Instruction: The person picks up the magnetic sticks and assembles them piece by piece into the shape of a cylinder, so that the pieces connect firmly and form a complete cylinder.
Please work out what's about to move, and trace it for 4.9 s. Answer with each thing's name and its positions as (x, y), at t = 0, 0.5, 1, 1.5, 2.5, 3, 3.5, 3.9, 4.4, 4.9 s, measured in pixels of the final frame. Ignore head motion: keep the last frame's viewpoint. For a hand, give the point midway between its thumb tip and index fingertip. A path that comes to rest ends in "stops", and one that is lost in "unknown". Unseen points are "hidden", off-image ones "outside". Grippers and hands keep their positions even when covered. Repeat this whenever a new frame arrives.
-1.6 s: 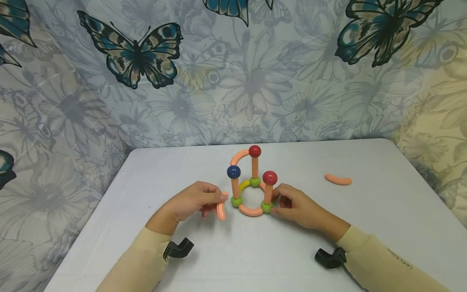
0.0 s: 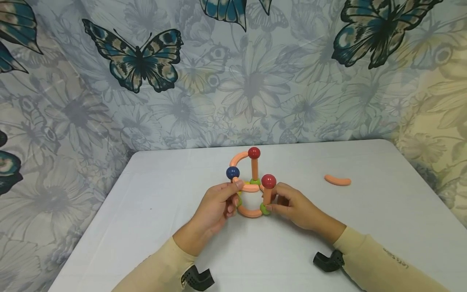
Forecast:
curved peach magnetic stick: (337, 181) (337, 181) (337, 181) (337, 181) (335, 178) (336, 173) (326, 166) (308, 172) (286, 176) (270, 163)
left hand: (250, 188) (248, 186) (229, 178) (242, 202) (243, 202) (243, 198) (243, 196) (241, 193) (231, 172) (239, 145)
right hand: (273, 207) (272, 208) (274, 205) (295, 182) (335, 173) (338, 167) (329, 164) (311, 170) (289, 173) (274, 159)

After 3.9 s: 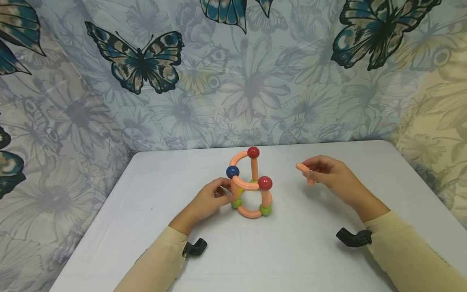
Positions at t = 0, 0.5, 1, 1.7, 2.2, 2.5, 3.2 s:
curved peach magnetic stick: (307, 172) (286, 176) (269, 164) (265, 163) (266, 163) (268, 164) (269, 165)
left hand: (241, 193) (231, 173) (240, 145) (243, 146) (263, 164) (272, 170) (255, 154)
right hand: (310, 170) (289, 174) (273, 160) (270, 160) (271, 160) (272, 161) (274, 162)

